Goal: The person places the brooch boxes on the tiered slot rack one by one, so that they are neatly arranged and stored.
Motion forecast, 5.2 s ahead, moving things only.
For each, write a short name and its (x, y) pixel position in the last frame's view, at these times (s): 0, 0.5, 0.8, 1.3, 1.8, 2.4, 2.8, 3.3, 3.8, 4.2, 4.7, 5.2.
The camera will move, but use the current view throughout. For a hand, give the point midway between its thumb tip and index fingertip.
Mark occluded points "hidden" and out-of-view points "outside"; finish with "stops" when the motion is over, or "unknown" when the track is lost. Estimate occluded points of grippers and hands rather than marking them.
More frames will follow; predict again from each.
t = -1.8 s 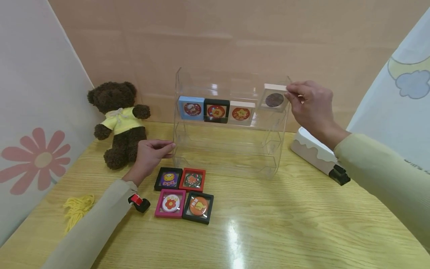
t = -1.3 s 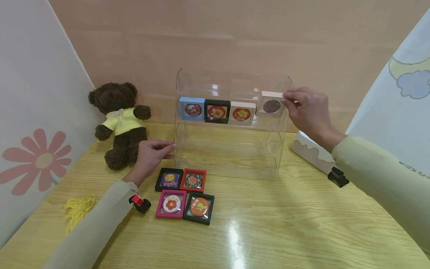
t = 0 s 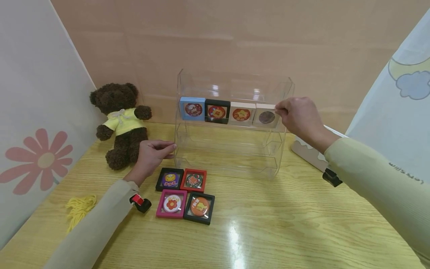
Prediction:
black brooch box with orange badge: (200, 207) (200, 207) (200, 207) (200, 207) (200, 207) (200, 207) (199, 207) (200, 206) (202, 210) (210, 213) (224, 204) (230, 187)
right hand: (283, 110) (283, 109) (279, 114) (237, 171) (214, 202) (212, 207) (212, 209) (212, 209) (214, 213) (222, 216) (237, 206) (244, 186)

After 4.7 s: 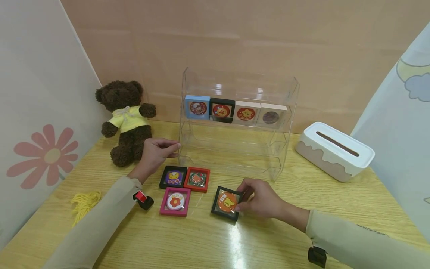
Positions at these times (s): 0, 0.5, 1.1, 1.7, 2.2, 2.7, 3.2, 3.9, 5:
black brooch box with orange badge: (227, 203) (233, 187) (232, 156) (223, 138) (214, 130) (207, 128) (201, 130) (197, 134) (195, 134)
right hand: (240, 206) (247, 186) (247, 156) (239, 138) (230, 129) (221, 127) (213, 128) (208, 132) (213, 145)

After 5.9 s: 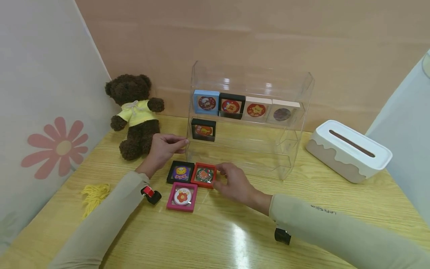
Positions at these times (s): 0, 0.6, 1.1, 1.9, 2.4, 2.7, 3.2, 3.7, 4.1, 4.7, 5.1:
red brooch box with green badge: (204, 175) (204, 175) (204, 175) (204, 176) (205, 177) (205, 177) (205, 178) (206, 177) (207, 174) (214, 168) (223, 155)
right hand: (216, 177) (214, 177) (215, 177) (215, 178) (216, 177) (215, 178) (215, 180) (217, 178) (220, 173) (228, 166) (238, 154)

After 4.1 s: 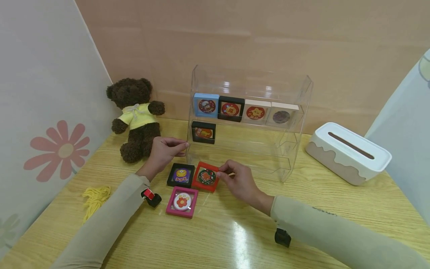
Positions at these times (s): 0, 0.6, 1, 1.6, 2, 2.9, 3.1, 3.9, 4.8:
red brooch box with green badge: (207, 176) (214, 169) (223, 157) (231, 141) (233, 133) (229, 130) (229, 132) (227, 136) (227, 136)
right hand: (220, 175) (228, 168) (237, 156) (247, 138) (250, 129) (243, 126) (242, 128) (240, 132) (237, 158)

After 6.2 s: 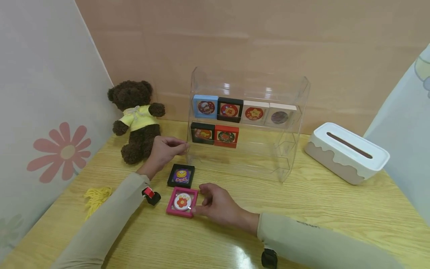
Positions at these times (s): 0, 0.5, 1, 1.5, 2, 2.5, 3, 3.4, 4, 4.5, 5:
pink brooch box with flower badge: (182, 203) (182, 202) (185, 204) (188, 207) (194, 207) (204, 206) (217, 199) (230, 191) (244, 175) (252, 155) (255, 141)
right hand: (197, 201) (192, 203) (195, 205) (197, 208) (205, 207) (218, 202) (231, 196) (246, 188) (260, 171) (269, 151) (273, 136)

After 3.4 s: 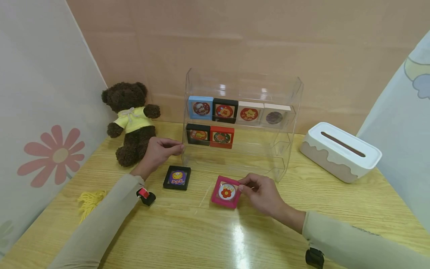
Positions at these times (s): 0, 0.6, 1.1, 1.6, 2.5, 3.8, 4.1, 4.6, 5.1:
pink brooch box with flower badge: (226, 192) (239, 176) (247, 155) (250, 142) (248, 135) (245, 139) stops
right hand: (242, 189) (256, 172) (264, 151) (267, 136) (264, 130) (261, 135) (261, 135) (267, 135) (239, 155)

